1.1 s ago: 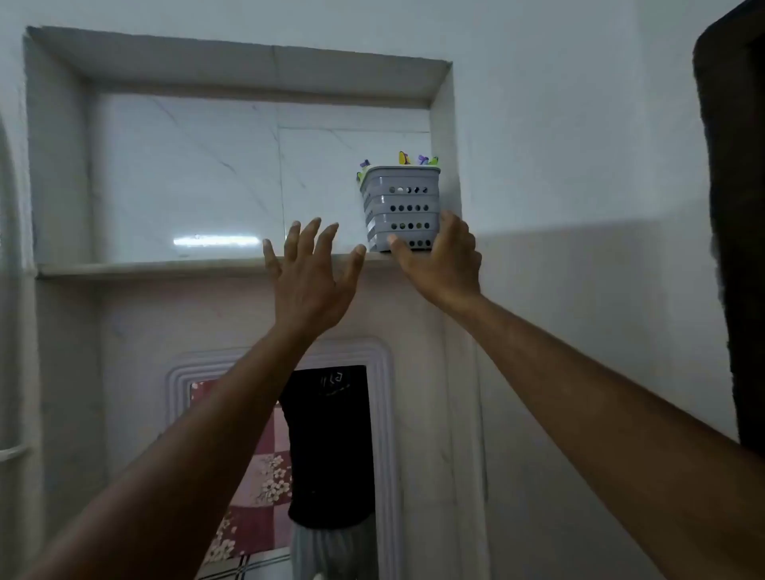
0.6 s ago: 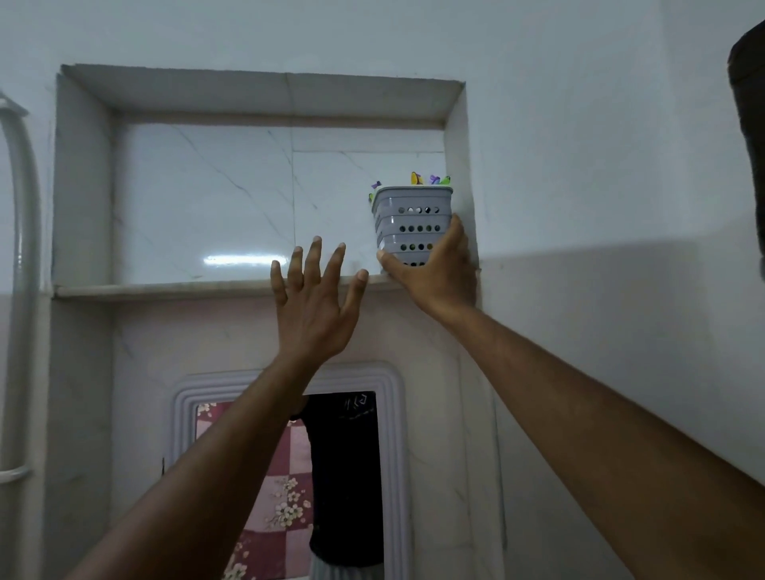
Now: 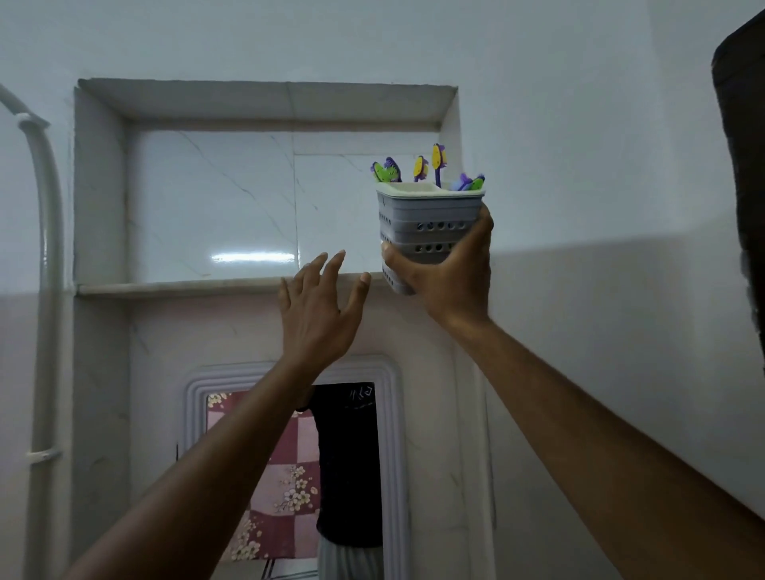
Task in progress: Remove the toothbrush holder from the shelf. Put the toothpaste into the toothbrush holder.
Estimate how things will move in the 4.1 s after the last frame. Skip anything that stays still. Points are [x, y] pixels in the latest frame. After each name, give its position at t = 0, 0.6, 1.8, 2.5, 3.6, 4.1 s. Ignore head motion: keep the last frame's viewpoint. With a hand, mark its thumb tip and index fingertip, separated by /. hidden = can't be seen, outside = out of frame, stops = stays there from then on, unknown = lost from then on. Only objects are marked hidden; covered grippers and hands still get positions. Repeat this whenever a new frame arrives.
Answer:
gray perforated toothbrush holder: [428, 234] [440, 462] outside outside outside outside
left hand: [363, 275]/[340, 250] [353, 479]/[335, 440] outside outside outside outside
right hand: [385, 246]/[473, 202] [398, 487]/[484, 422] outside outside outside outside

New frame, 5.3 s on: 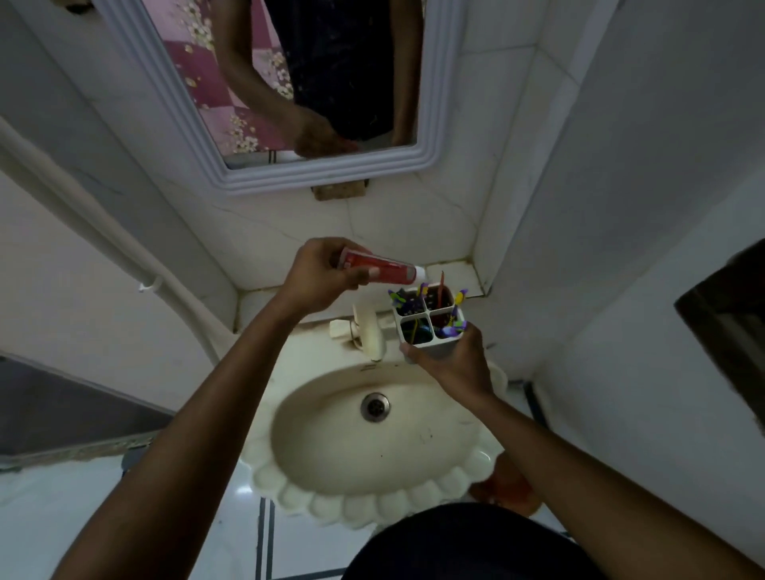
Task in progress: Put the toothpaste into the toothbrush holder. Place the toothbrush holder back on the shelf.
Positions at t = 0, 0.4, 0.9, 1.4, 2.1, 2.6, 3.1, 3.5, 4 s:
gray perforated toothbrush holder: [429, 321] [422, 315] [421, 313] [435, 304] outside hidden hidden hidden hidden
red toothpaste tube with red cap: [440, 293] [432, 287] [434, 287] [448, 261] hidden hidden hidden hidden hidden
red toothpaste tube with white cap: [382, 268] [409, 317] [411, 327] [425, 297] hidden hidden hidden hidden hidden
left hand: [373, 272]/[365, 260] [395, 287]/[402, 286] [382, 282]/[371, 266] [367, 285]/[352, 265] outside unknown
right hand: [402, 348]/[449, 327] [391, 343]/[438, 320] [390, 340]/[449, 299] [409, 316]/[463, 285] outside unknown

